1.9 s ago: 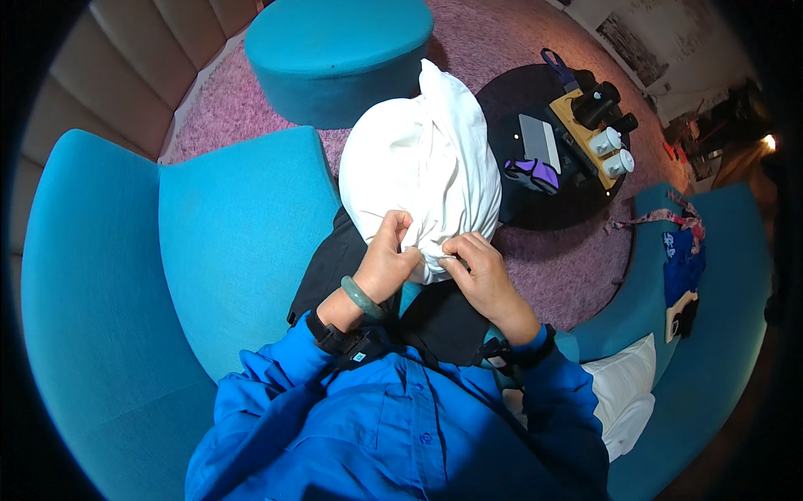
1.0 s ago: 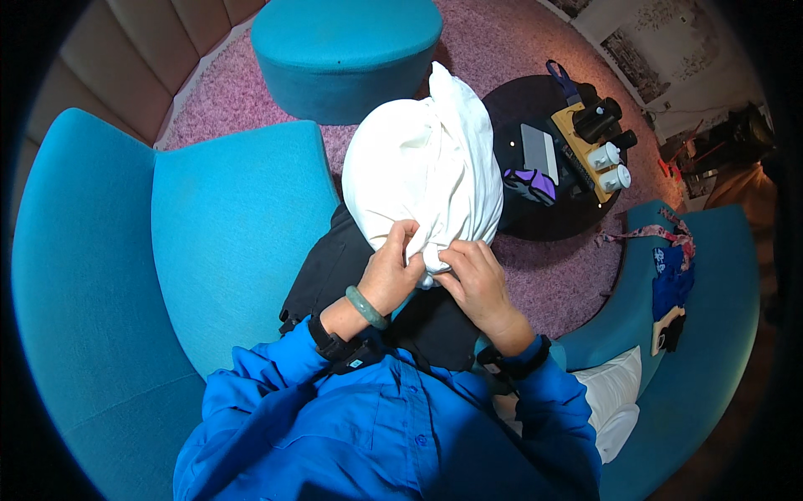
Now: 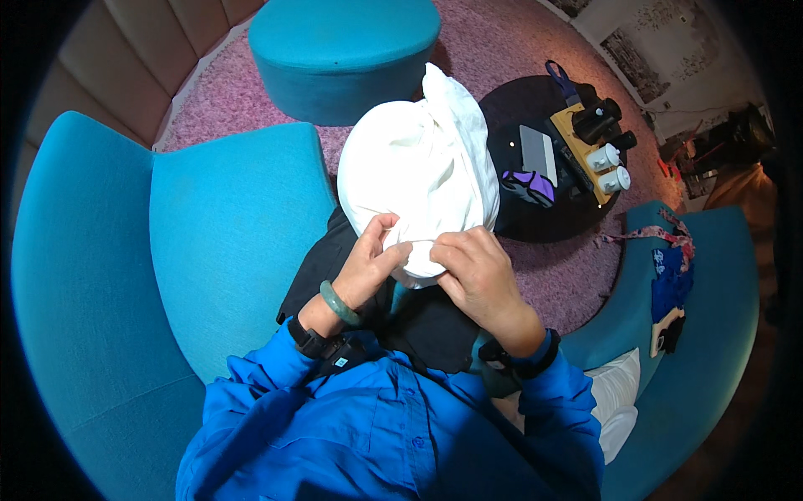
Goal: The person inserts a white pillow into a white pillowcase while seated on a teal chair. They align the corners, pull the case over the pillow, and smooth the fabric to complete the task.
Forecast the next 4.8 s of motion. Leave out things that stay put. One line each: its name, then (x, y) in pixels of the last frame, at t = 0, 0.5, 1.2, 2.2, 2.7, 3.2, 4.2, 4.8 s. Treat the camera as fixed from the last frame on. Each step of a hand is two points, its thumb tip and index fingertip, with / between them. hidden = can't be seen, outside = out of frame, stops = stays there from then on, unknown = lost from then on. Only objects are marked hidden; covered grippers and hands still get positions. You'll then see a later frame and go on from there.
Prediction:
white pillow in a white pillowcase: (419, 175) (421, 177) (429, 195) (390, 206) (375, 202) (379, 202) (409, 192) (432, 201)
left hand: (407, 246)/(408, 223) (417, 210)/(428, 206) (396, 125)/(398, 128) (339, 206)/(330, 193) (318, 194)/(318, 189) (328, 199)/(332, 193) (362, 185)/(364, 180) (368, 190)/(378, 181)
right hand: (441, 272)/(434, 253) (440, 290)/(442, 270) (465, 338)/(465, 321) (453, 265)/(456, 253) (437, 250)/(434, 244) (422, 269)/(432, 261) (423, 262)/(428, 248) (446, 302)/(449, 282)

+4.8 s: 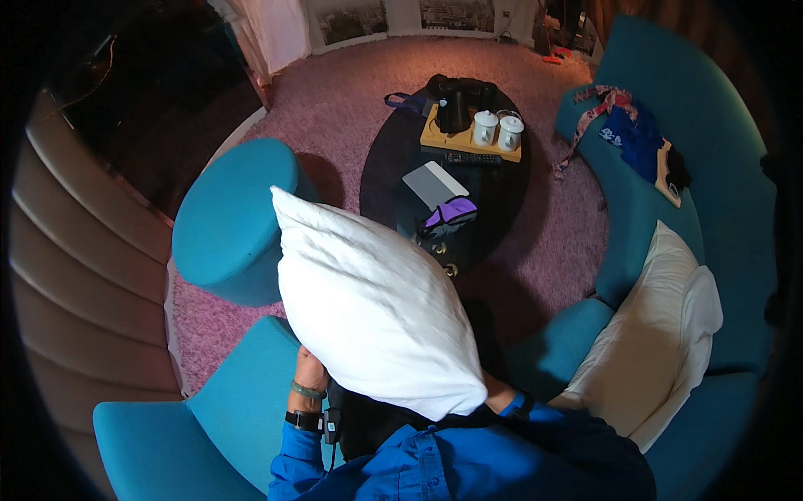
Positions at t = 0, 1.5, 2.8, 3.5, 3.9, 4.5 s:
white pillow in a white pillowcase: (374, 311) (277, 395) (273, 396) (270, 395) (273, 381) (271, 373)
left hand: (328, 340)/(330, 327) (211, 366)/(219, 370) (203, 344)/(204, 330) (226, 361)/(224, 355) (275, 262)/(262, 255) (253, 263)/(253, 269)
right hand: (443, 371)/(439, 352) (301, 347)/(301, 352) (258, 335)/(249, 315) (280, 368)/(282, 366) (281, 378)/(275, 371) (278, 293)/(277, 277)

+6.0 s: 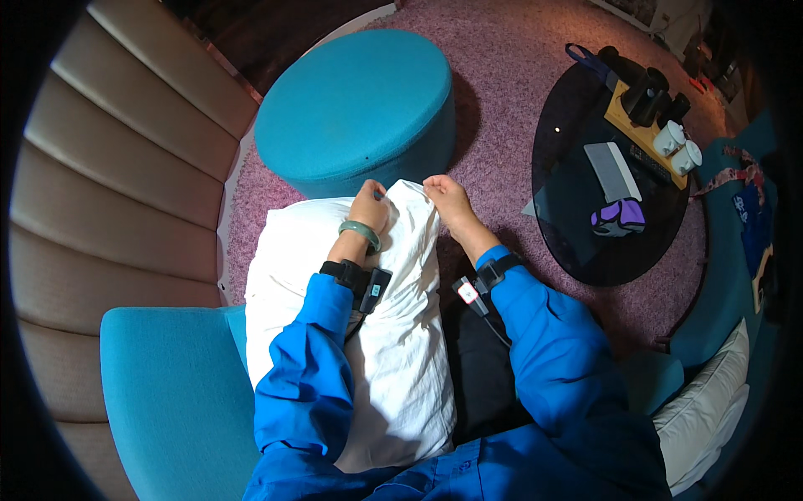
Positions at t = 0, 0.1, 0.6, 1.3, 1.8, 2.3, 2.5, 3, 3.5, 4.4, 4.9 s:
white pillow in a white pillowcase: (364, 323) (364, 323) (368, 327) (371, 325) (369, 331) (371, 335) (372, 333) (373, 331) (365, 311) (349, 330) (351, 340)
left hand: (380, 195)/(381, 196) (384, 207)/(390, 209) (400, 214)/(403, 212) (405, 206)/(403, 199) (402, 233)/(401, 235) (408, 238)/(411, 232) (405, 237)/(408, 234) (405, 235)/(407, 234) (407, 263)/(406, 234) (271, 280)/(283, 262) (287, 247)/(281, 243)
right hand: (422, 186)/(420, 184) (420, 181)/(418, 178) (417, 199)/(413, 199) (425, 207)/(417, 205) (422, 210)/(414, 208) (429, 246)/(423, 239) (430, 234)/(428, 229) (417, 232)/(423, 233) (425, 162)/(430, 168) (450, 183)/(453, 173) (344, 288)/(346, 269)

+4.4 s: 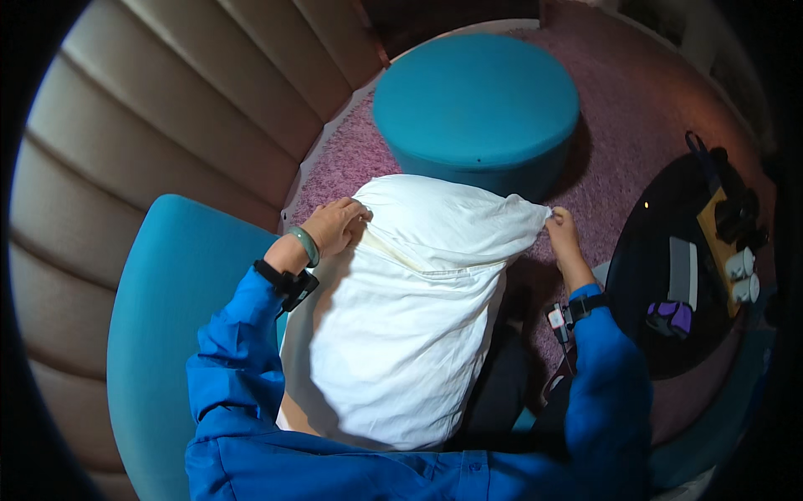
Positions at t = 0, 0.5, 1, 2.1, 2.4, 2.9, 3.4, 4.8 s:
white pillow in a white pillowcase: (399, 307) (400, 317) (391, 315) (399, 340) (406, 332) (400, 331) (400, 332) (428, 324)
left hand: (349, 231)/(368, 220) (381, 209)/(376, 202) (328, 214)/(333, 207) (326, 314)/(330, 309) (324, 303)/(328, 296) (318, 304)/(320, 297) (316, 297)/(320, 289) (427, 249)/(417, 221)
right hand: (545, 216)/(551, 208) (419, 269)/(428, 253) (432, 321)/(440, 316) (442, 401)/(450, 394) (502, 330)/(507, 326) (551, 252)/(543, 250) (434, 254)/(452, 220) (443, 279)/(455, 249)

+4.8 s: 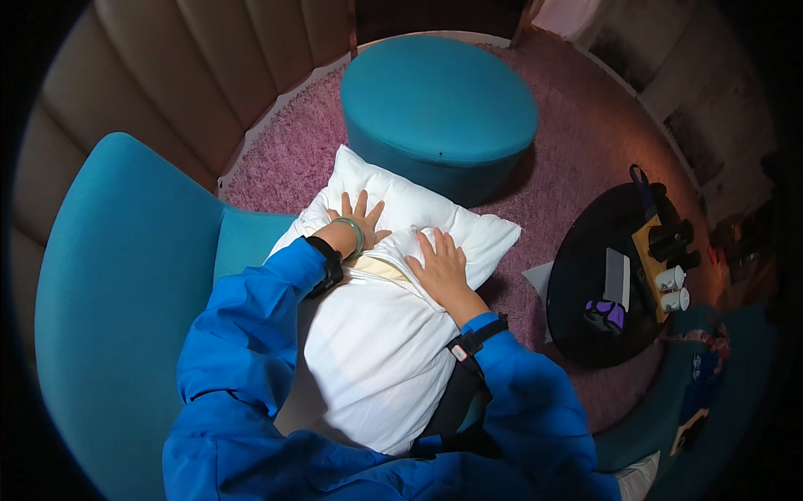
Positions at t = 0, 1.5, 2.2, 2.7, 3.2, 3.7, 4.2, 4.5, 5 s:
white pillow in a white pillowcase: (386, 307) (362, 322) (374, 319) (377, 312) (380, 327) (370, 321) (366, 314) (371, 303) (375, 297)
left hand: (390, 233)/(379, 204) (360, 264)/(358, 258) (377, 218)/(380, 209) (382, 243)/(380, 241) (388, 285)/(395, 275) (396, 269)/(392, 261) (336, 218)/(331, 212) (347, 199)/(342, 203) (343, 180)/(339, 189)
right hand: (408, 262)/(420, 234) (410, 299)/(418, 289) (423, 257)/(431, 253) (419, 279)/(425, 276) (431, 311)/(428, 305) (448, 304)/(448, 300) (440, 301)/(443, 297) (457, 265)/(459, 267) (458, 236)/(462, 238)

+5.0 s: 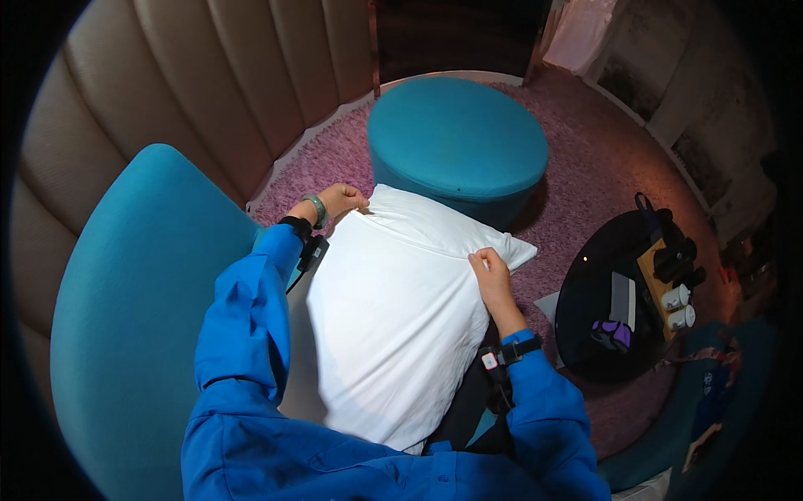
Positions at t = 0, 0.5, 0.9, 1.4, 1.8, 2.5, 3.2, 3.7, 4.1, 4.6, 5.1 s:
white pillow in a white pillowcase: (395, 311) (390, 312) (387, 314) (387, 313) (388, 315) (392, 319) (388, 310) (392, 311) (392, 313) (388, 313) (383, 325)
left hand: (371, 205)/(368, 213) (374, 244)/(376, 236) (370, 223)/(370, 220) (369, 247)/(369, 240) (372, 230)/(371, 229) (367, 291)/(359, 289) (356, 225)/(353, 231) (356, 235)/(355, 238) (351, 238)/(347, 239) (296, 273)/(298, 266) (288, 431)/(278, 394)
right hand: (471, 257)/(476, 259) (430, 263)/(438, 249) (407, 262)/(415, 249) (411, 246)/(414, 243) (415, 242)/(419, 243) (416, 304)/(417, 309) (417, 285)/(421, 291) (458, 276)/(461, 276) (471, 276)/(476, 281) (470, 347)/(473, 340) (429, 347)/(440, 333)

